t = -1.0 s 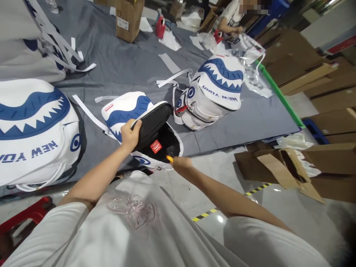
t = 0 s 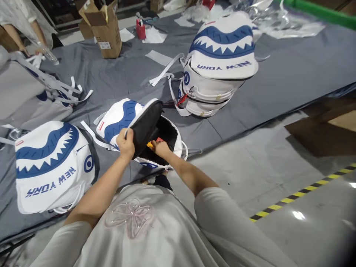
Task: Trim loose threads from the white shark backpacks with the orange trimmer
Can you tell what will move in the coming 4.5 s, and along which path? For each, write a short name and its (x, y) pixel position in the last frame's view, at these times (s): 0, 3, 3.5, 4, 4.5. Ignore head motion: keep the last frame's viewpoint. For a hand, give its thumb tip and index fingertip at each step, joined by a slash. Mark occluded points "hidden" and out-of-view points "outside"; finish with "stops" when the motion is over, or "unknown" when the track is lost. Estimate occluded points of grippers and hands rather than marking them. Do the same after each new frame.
orange trimmer tool: (151, 145) (176, 123) (180, 121) (186, 119) (197, 122)
white shark backpack: (136, 133) (145, 125) (150, 123) stops
left hand: (130, 129)/(131, 138) (172, 155)/(170, 153) (159, 128)/(145, 116) (147, 132)/(131, 118) (148, 133)/(131, 119)
right hand: (151, 146)/(155, 143) (166, 120)/(176, 116) (178, 125)/(188, 122) (183, 124)/(195, 121) (192, 123)/(206, 123)

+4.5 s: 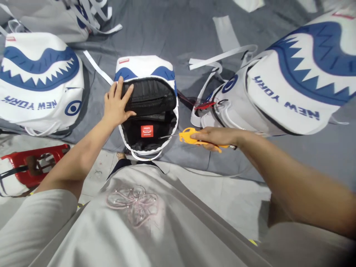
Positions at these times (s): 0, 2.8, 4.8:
orange trimmer tool: (194, 137) hidden (100, 103)
white shark backpack: (147, 105) hidden (287, 12)
white shark backpack: (40, 83) (17, 94) (102, 112)
left hand: (139, 114)/(132, 87) (63, 94)/(62, 104) (87, 116)/(97, 123)

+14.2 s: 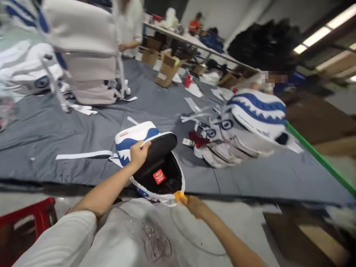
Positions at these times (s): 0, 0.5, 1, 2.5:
orange trimmer tool: (181, 197) (160, 175) (179, 177) (181, 181)
white shark backpack: (149, 159) (160, 160) (160, 158) (164, 153)
left hand: (150, 142)/(146, 150) (165, 151)/(157, 158) (157, 143)/(150, 150) (160, 140)/(153, 145)
right hand: (181, 196)/(185, 195) (160, 178)/(165, 175) (180, 177)/(174, 177) (176, 182)/(180, 186)

